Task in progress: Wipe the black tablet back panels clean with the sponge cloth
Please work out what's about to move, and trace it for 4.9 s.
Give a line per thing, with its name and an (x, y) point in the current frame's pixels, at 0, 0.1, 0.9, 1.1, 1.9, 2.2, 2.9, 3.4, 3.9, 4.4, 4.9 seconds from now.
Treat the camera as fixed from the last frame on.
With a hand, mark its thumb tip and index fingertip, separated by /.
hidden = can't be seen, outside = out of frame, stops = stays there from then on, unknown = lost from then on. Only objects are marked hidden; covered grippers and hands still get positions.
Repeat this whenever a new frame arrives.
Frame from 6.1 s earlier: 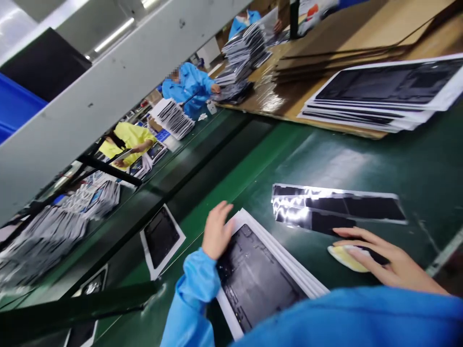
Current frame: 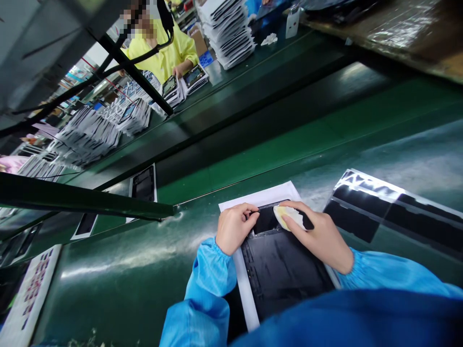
yellow and white sponge cloth: (289, 217) (288, 217) (287, 217) (287, 217) (286, 218) (286, 218) (287, 218) (287, 218) (282, 216) (299, 218) (316, 208)
left hand: (254, 215)/(258, 211) (255, 215)/(257, 211) (255, 215)/(258, 212) (255, 214)/(258, 211) (253, 217)/(255, 208) (253, 217)/(255, 208) (256, 219)/(256, 207) (246, 232)/(254, 220) (246, 235)/(255, 221) (264, 235)/(274, 222) (282, 245)/(290, 232)
right hand: (283, 215)/(279, 207) (282, 215)/(278, 207) (283, 215)/(278, 208) (283, 215)/(278, 208) (283, 216)/(279, 209) (282, 217)/(278, 209) (282, 216)/(278, 209) (283, 217)/(279, 210) (275, 215)/(271, 208) (297, 216)/(292, 206) (318, 202)/(310, 199)

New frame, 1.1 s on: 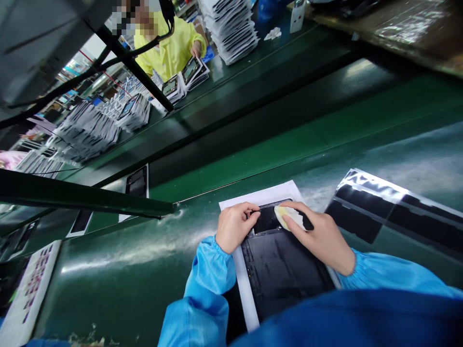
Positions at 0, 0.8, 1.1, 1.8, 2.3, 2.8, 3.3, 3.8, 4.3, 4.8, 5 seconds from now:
yellow and white sponge cloth: (289, 217) (288, 218) (288, 218) (288, 218) (288, 217) (283, 215) (301, 218) (319, 208) (309, 219) (315, 219) (329, 247)
black tablet back panel on white sheet: (284, 265) (284, 265) (284, 265) (284, 265) (284, 265) (284, 265) (284, 265) (284, 265) (282, 256) (270, 237) (266, 231)
small black film patch: (270, 219) (266, 219) (266, 219) (267, 219) (268, 218) (268, 218) (268, 218) (268, 218) (273, 215) (268, 208) (269, 204)
left hand: (255, 213)/(259, 210) (254, 216)/(256, 207) (254, 216)/(256, 207) (257, 218)/(257, 206) (246, 231)/(254, 219) (246, 235)/(256, 220) (264, 235)/(275, 221) (283, 244)/(291, 232) (273, 215)/(274, 208) (261, 193)/(260, 200) (266, 192)/(269, 192)
right hand: (284, 215)/(279, 207) (284, 216)/(280, 208) (283, 216)/(279, 208) (283, 216)/(280, 208) (285, 217)/(281, 209) (276, 215)/(272, 207) (299, 215)/(294, 206) (321, 202)/(312, 198) (310, 204)/(299, 202) (319, 207)/(304, 203) (326, 238)/(306, 230)

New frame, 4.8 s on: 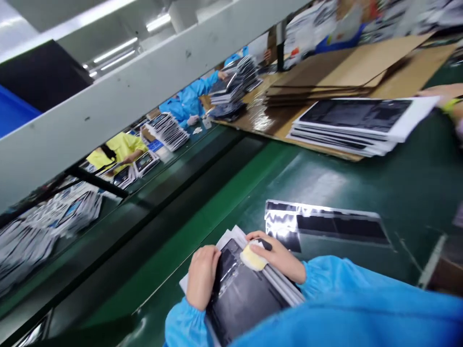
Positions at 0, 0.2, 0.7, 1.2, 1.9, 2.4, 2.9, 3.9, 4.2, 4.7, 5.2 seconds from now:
yellow and white sponge cloth: (254, 255) (257, 278) (278, 232) (347, 277) (320, 294) (336, 298) (301, 282) (241, 251) (238, 254) stops
black tablet back panel on white sheet: (242, 294) (233, 289) (262, 246) (189, 213) (174, 227) stops
small black film patch: (227, 262) (221, 259) (252, 204) (199, 204) hidden hidden hidden hidden hidden hidden hidden
small black film patch: (284, 238) (284, 238) (284, 238) (284, 238) (286, 242) (287, 237) (265, 254) (225, 263) stops
clear plastic backing strip: (304, 243) (304, 243) (304, 243) (304, 243) (313, 249) (309, 249) hidden hidden hidden hidden hidden
left hand: (215, 250)/(218, 257) (212, 250)/(216, 248) (226, 250)/(227, 242) (188, 211)/(184, 208) (293, 262)/(279, 233) (284, 243)/(285, 251) (281, 282)/(281, 261) (214, 270)/(217, 260) stops
right hand: (249, 244)/(245, 244) (250, 270)/(243, 270) (274, 220)/(269, 215) (342, 266)/(328, 263) (306, 284)/(301, 283) (325, 286)/(318, 289) (289, 259)/(277, 266) (235, 250)/(235, 242) (234, 252)/(233, 245) stops

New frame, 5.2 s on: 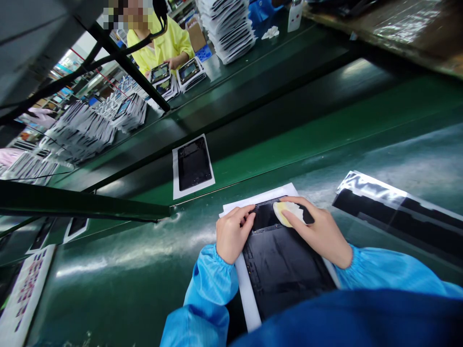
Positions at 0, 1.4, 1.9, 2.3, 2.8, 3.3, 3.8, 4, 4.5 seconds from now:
yellow and white sponge cloth: (288, 213) (287, 214) (286, 214) (286, 214) (286, 213) (274, 213) (278, 212) (288, 207) (326, 217)
left hand: (251, 214)/(255, 208) (251, 214)/(255, 207) (250, 216)/(252, 204) (250, 217)/(252, 204) (247, 225)/(253, 215) (249, 239)/(258, 229) (251, 240)/(256, 230) (249, 239)/(258, 229) (279, 229)/(285, 216)
right hand: (286, 211)/(281, 202) (284, 212)/(279, 203) (284, 212)/(279, 204) (283, 212)/(279, 204) (283, 212)/(278, 203) (268, 212)/(263, 203) (279, 209)/(273, 202) (281, 205)/(276, 198) (326, 209)/(314, 203)

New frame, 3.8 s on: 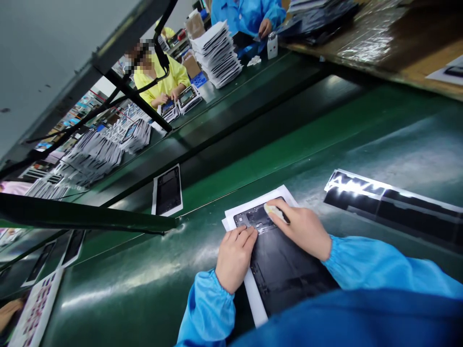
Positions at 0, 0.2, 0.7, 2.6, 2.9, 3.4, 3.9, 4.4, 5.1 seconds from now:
yellow and white sponge cloth: (274, 212) (283, 206) (316, 212) hidden outside outside outside outside outside
black tablet back panel on white sheet: (284, 260) (284, 260) (284, 260) (241, 159) (274, 173) stops
clear plastic backing strip: hidden hidden hidden (404, 245) (408, 250) outside outside hidden hidden
clear strip with black film patches: (394, 209) (394, 209) (394, 209) (394, 209) (394, 209) (394, 209) (382, 214) (385, 215) (395, 210)
left hand: (252, 241)/(257, 232) (251, 240)/(258, 231) (277, 228)/(281, 216) (245, 157)/(243, 152) (376, 252)/(394, 232) outside (444, 252)/(451, 212) (450, 253)/(449, 214) (451, 239)/(423, 236)
right hand: (274, 209)/(270, 204) (276, 206)/(272, 200) (313, 205)/(305, 201) unknown

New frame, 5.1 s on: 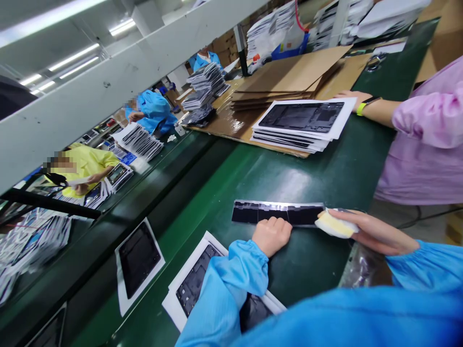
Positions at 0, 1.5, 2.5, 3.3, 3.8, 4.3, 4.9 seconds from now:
yellow and white sponge cloth: (336, 226) (344, 225) (311, 231) (313, 256) (273, 244) (243, 235) (207, 261)
small black film patch: (304, 216) (299, 203) (289, 216) (285, 253) (199, 266) (204, 272) (204, 275)
clear strip with black film patches: (279, 214) (274, 209) (271, 215) (267, 226) (257, 227) (247, 228) (247, 228)
left hand: (287, 226)/(283, 229) (276, 216)/(278, 213) (270, 225)/(273, 215) (273, 246)/(277, 245) (184, 268)/(187, 271) (185, 279)/(187, 282) (186, 279)/(190, 281)
right hand: (324, 212)/(323, 216) (337, 210)/(325, 205) (301, 217)/(298, 219) (296, 242)/(297, 251) unknown

